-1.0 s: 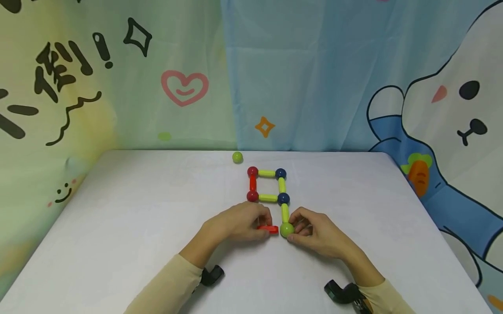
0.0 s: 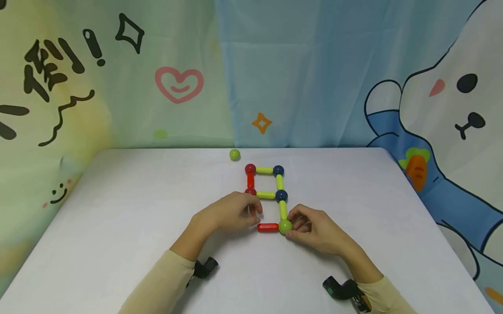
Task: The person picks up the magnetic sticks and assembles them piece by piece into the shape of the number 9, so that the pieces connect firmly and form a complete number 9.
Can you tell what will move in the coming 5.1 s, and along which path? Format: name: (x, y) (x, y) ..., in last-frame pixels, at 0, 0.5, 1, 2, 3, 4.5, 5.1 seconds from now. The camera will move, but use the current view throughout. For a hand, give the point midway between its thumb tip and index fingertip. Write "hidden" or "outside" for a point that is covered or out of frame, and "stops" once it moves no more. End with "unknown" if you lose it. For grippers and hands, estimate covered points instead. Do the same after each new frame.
green magnetic ball: (235, 154) (235, 154) (235, 154) (236, 156) (236, 165) (235, 207) (245, 217)
left hand: (264, 216) (249, 192) (248, 176) (245, 157) (245, 165) (243, 208) (254, 218)

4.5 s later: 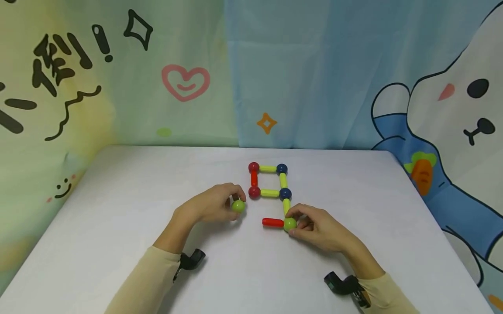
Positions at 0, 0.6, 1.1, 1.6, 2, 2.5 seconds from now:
green magnetic ball: (238, 207) (248, 217) (251, 220) stops
left hand: (247, 208) (257, 219) (261, 219) (263, 222) (262, 223) (260, 213)
right hand: (292, 224) (293, 223) (292, 224) (292, 224) (291, 223) (291, 213)

